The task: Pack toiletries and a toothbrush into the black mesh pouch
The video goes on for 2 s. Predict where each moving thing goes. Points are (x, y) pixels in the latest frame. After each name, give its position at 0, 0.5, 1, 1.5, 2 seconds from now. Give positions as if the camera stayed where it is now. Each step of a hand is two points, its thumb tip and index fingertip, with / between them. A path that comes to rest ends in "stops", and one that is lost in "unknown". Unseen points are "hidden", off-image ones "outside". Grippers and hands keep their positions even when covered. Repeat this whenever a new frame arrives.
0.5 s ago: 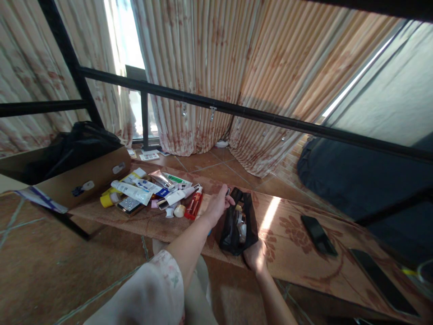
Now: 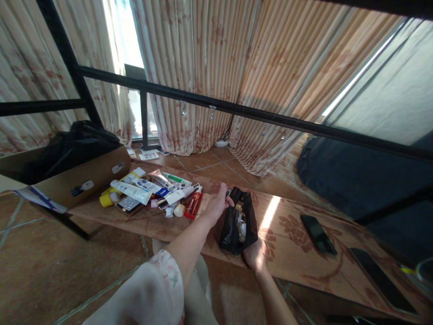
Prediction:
left hand: (222, 182)/(233, 207) (222, 182)/(232, 206) (227, 184)/(232, 207) (226, 183)/(232, 207) (221, 183)/(227, 200)

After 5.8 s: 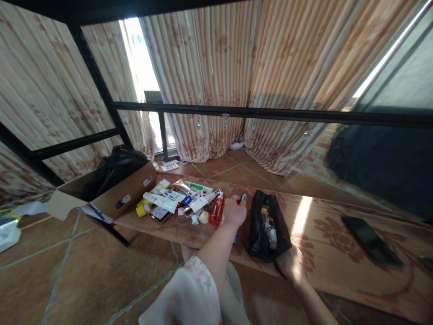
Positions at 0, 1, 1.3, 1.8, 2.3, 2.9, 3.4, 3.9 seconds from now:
blue and black toothbrush: (239, 213) (239, 205) (240, 206) (240, 199) stops
left hand: (244, 199)/(245, 203) (244, 203)/(245, 203) (244, 208)/(245, 210) (243, 202)/(243, 202) stops

